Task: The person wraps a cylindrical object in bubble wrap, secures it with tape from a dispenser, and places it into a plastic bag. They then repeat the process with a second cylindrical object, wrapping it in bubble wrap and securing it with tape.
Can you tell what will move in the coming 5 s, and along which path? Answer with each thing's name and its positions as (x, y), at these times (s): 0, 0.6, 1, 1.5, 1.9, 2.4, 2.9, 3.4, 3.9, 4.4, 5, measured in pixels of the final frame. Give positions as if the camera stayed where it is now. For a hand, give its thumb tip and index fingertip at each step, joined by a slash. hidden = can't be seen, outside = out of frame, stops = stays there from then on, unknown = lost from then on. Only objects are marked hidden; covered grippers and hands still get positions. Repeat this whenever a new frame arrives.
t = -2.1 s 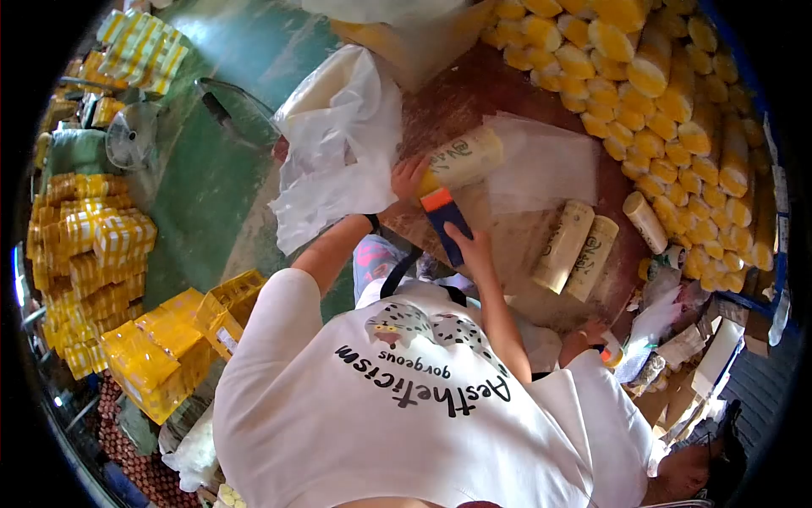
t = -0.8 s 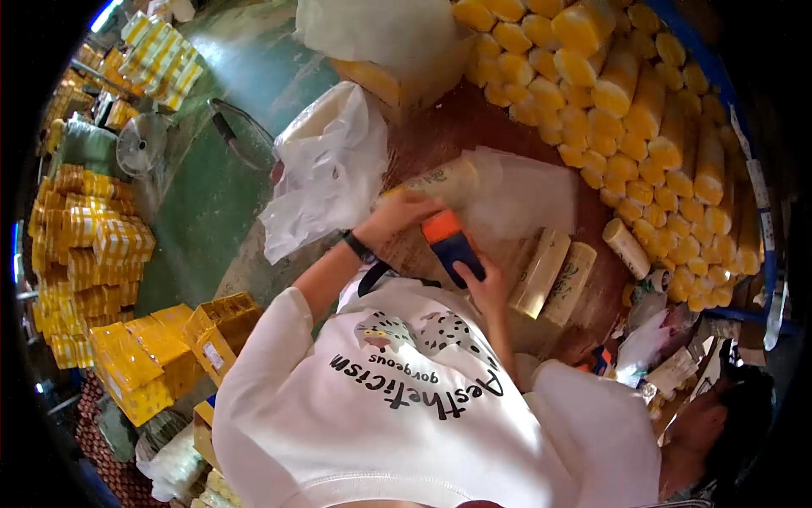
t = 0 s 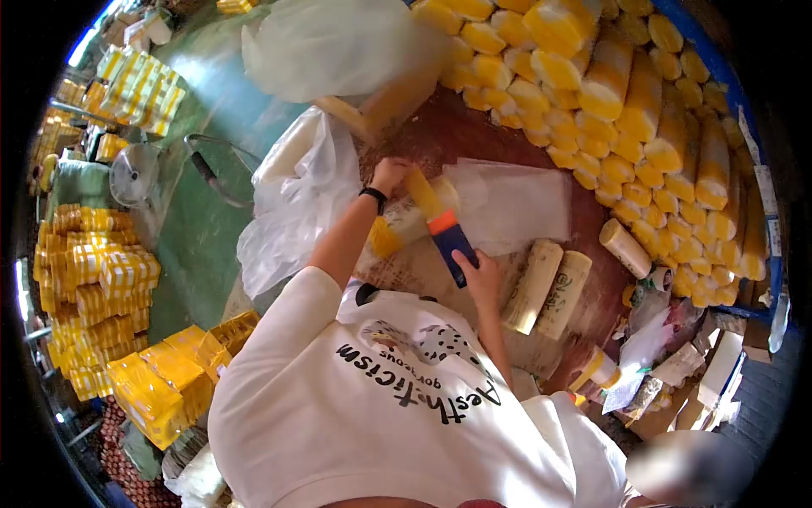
bubble-wrapped cream cylinder: (414, 216) (396, 200) (394, 200) (399, 232) (401, 222) (402, 218) (386, 232) (392, 213) (393, 231) (401, 254) (385, 285)
blue and orange tape dispenser: (453, 246) (429, 205) (421, 200) (417, 217) (440, 270) (442, 255) (407, 234) (420, 261) (477, 263) (505, 269) (505, 269)
left hand: (414, 166)/(412, 169) (402, 228)/(393, 188) (395, 218)/(388, 182) (399, 244)/(394, 216) (396, 246)/(389, 205) (390, 231)/(393, 201) (382, 250)/(374, 220) (385, 244)/(363, 204) (386, 254)/(380, 227) (418, 262)/(403, 220) (373, 273)/(370, 252)
right hand: (455, 253)/(465, 259) (428, 206)/(443, 218) (418, 195)/(437, 206) (414, 209)/(436, 218) (442, 272)/(451, 281) (441, 254)/(454, 261) (404, 229)/(423, 234) (418, 261)/(436, 268) (475, 266)/(489, 266) (449, 246)/(462, 238) (397, 288)/(421, 253)

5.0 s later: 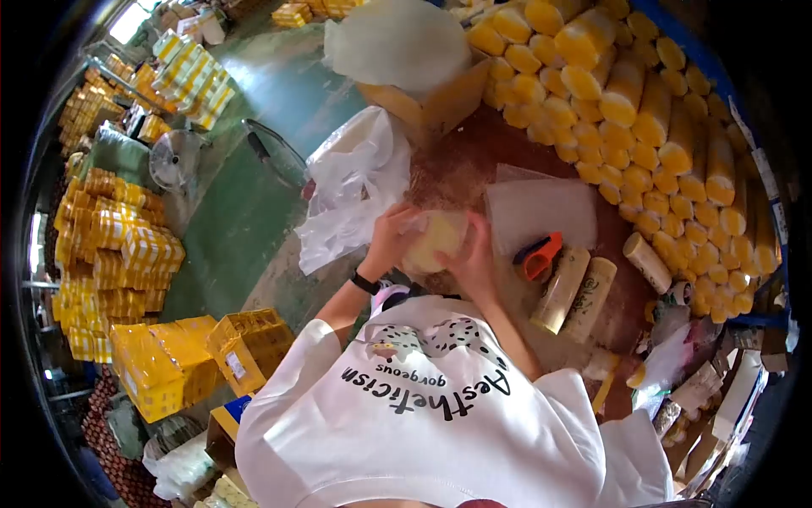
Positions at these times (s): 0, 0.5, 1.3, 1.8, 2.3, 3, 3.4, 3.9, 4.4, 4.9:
bubble-wrapped cream cylinder: (435, 241) (443, 284) (439, 253) (443, 258) (445, 259) (453, 253) (450, 254) (444, 263) stops
blue and orange tape dispenser: (539, 257) (539, 257) (539, 257) (539, 257) (539, 257) (541, 251) (543, 247) (545, 236) (513, 279) (478, 302)
left hand: (424, 232)/(424, 211) (406, 248)/(414, 234) (433, 248)/(434, 235) (435, 254)/(434, 245) (449, 277)/(455, 256) (457, 271)/(460, 254) (451, 276)/(454, 257) (441, 269)/(430, 234) (447, 366)/(470, 296) (418, 328)/(417, 320)
right hand: (448, 240)/(471, 212) (465, 260)/(471, 259) (444, 257)/(471, 251) (455, 252)/(464, 247) (461, 235)/(460, 220) (520, 256)/(529, 261) (526, 254)/(539, 252) (516, 262)/(541, 236) (517, 283)/(522, 288) (499, 314)/(493, 311)

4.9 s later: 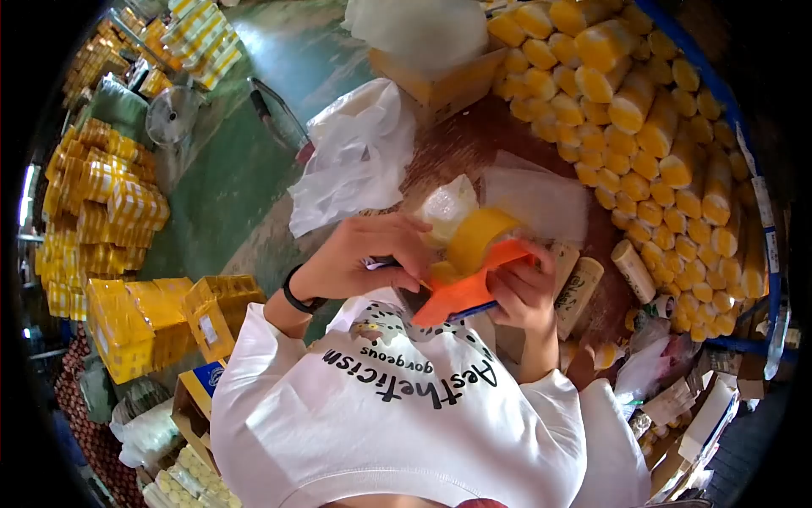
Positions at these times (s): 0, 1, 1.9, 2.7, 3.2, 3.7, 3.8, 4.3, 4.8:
blue and orange tape dispenser: (475, 271) (522, 239) (515, 241) stops
strip of yellow tape: hidden (441, 230) (507, 227) (509, 185) (492, 180) (490, 198) (490, 199) (463, 218) (454, 206)
left hand: (414, 285)/(415, 274) (435, 207)/(426, 185) (447, 216)/(446, 163) (446, 238)/(452, 219) (447, 242)/(452, 224) (450, 241)/(454, 224) (448, 241)/(453, 225) (439, 242)/(441, 234) (444, 244)/(448, 233)
right hand: (495, 286)/(489, 281) (527, 223)/(547, 215) (517, 232)/(523, 219) (460, 218)/(486, 196) (462, 220)/(474, 197) (483, 225)/(489, 211) (487, 220)/(488, 209) (465, 224)/(462, 221) (471, 212)/(468, 222)

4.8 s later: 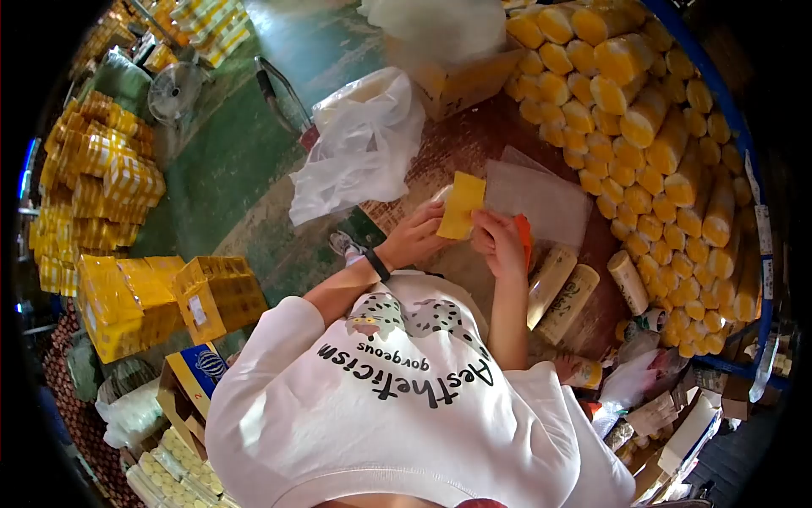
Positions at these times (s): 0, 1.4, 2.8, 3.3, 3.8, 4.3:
bubble-wrapped cream cylinder: (443, 202) (451, 218) (478, 205) (459, 173) (453, 187) (448, 218)
left hand: (447, 243)/(453, 232) (436, 242)/(449, 239) (491, 211)/(503, 188) (462, 214)/(473, 189) (450, 218)/(439, 180) (435, 259)/(434, 197)
right hand: (479, 213)/(474, 223) (528, 162)/(530, 154) (498, 261)/(517, 256) (502, 254)/(517, 252) (497, 263)/(519, 251) (434, 245)/(465, 195)

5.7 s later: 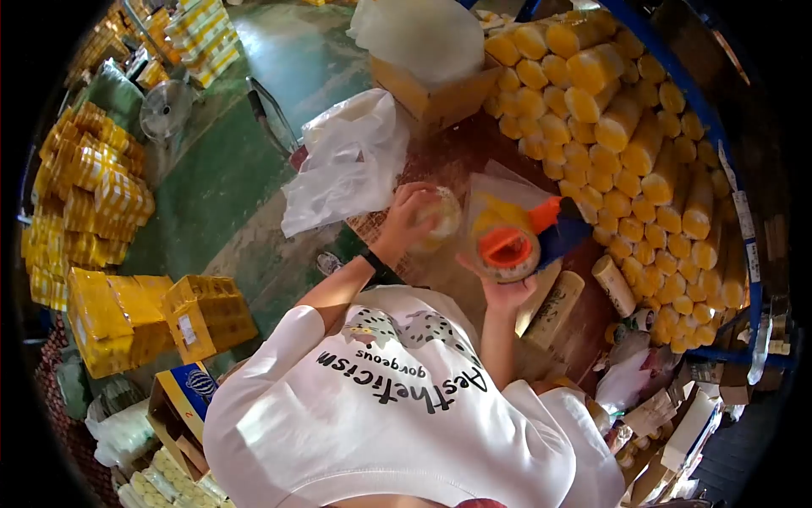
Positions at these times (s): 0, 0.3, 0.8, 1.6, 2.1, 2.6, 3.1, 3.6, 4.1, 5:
blue and orange tape dispenser: (523, 236) (510, 234) (468, 257) (463, 269) (494, 271) (485, 271) (479, 259) (484, 241) (478, 240) (480, 235)
left hand: (435, 219)/(437, 200) (436, 221)/(436, 201) (446, 227)/(456, 206) (441, 192)/(439, 192) (457, 293)/(458, 297) (424, 309)/(426, 316) (375, 322)/(371, 321) (424, 110)/(423, 106) (422, 162)/(421, 165) (412, 190)/(408, 173)
right hand: (534, 271)/(519, 238) (535, 261)/(506, 244) (457, 286)/(461, 263) (457, 291)/(472, 274) (471, 276)/(490, 258) (470, 271)/(467, 245) (458, 272)/(470, 252) (519, 262)/(502, 263) (526, 254)/(499, 251) (531, 243)/(503, 238)

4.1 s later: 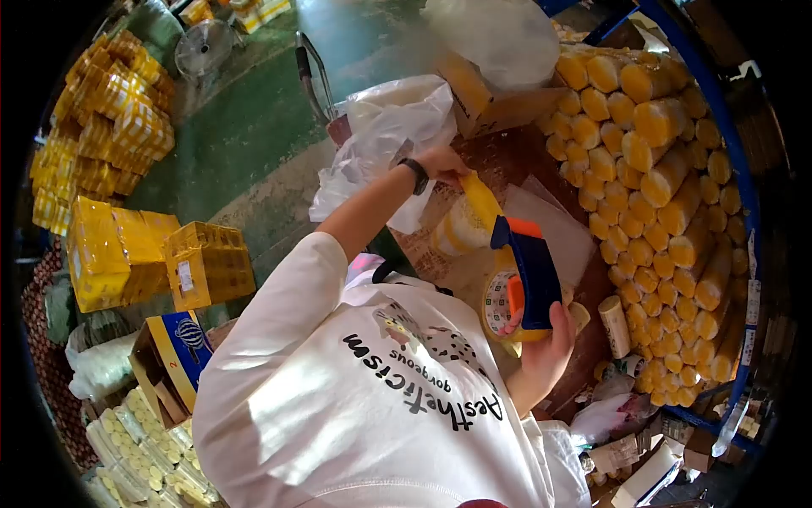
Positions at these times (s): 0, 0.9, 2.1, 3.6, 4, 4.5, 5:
bubble-wrapped cream cylinder: (461, 226) (461, 226) (488, 225) (456, 207) stops
blue and orange tape dispenser: (523, 278) (531, 277) (506, 298) (483, 181) (484, 181) (473, 229) (473, 284)
left hand: (471, 168)/(469, 170) (451, 190)/(451, 172) (486, 229)/(493, 216) (460, 155)/(458, 150) (447, 252)/(455, 212) (439, 245)/(447, 214) (439, 256)/(449, 215)
right hand: (564, 303)/(537, 291) (575, 298)/(548, 284) (521, 324)/(515, 303) (489, 182)/(497, 191) (487, 180)/(477, 192) (478, 233)/(470, 237) (490, 294)/(474, 291)

